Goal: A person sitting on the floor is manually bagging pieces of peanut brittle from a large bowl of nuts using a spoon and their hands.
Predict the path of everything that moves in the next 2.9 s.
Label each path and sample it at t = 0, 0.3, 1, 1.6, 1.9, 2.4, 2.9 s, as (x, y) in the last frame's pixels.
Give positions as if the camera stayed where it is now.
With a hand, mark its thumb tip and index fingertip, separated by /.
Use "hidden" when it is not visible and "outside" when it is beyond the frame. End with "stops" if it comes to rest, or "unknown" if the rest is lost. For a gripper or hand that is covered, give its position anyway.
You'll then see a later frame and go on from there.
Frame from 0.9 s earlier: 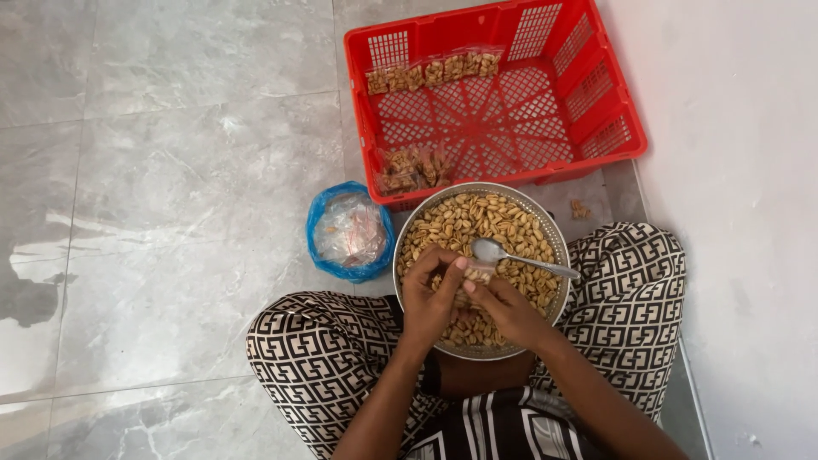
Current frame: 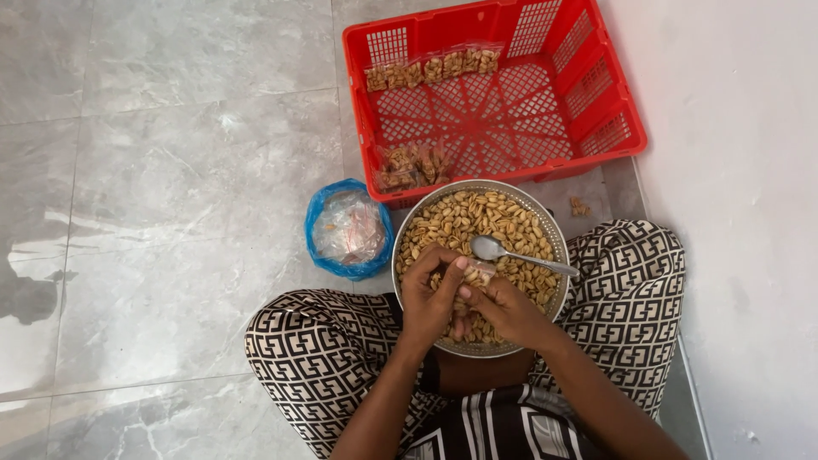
left hand: (461, 259)/(467, 265) (458, 258)/(465, 265) (447, 253)/(457, 262) (472, 261)/(472, 268) (451, 256)/(464, 268) (452, 257)/(464, 271) (437, 256)/(461, 270)
right hand: (450, 284)/(489, 330) (446, 299)/(484, 332) (464, 304)/(466, 308) (479, 257)/(473, 270) (478, 252)/(471, 271) (464, 256)/(462, 267) (468, 250)/(463, 266)

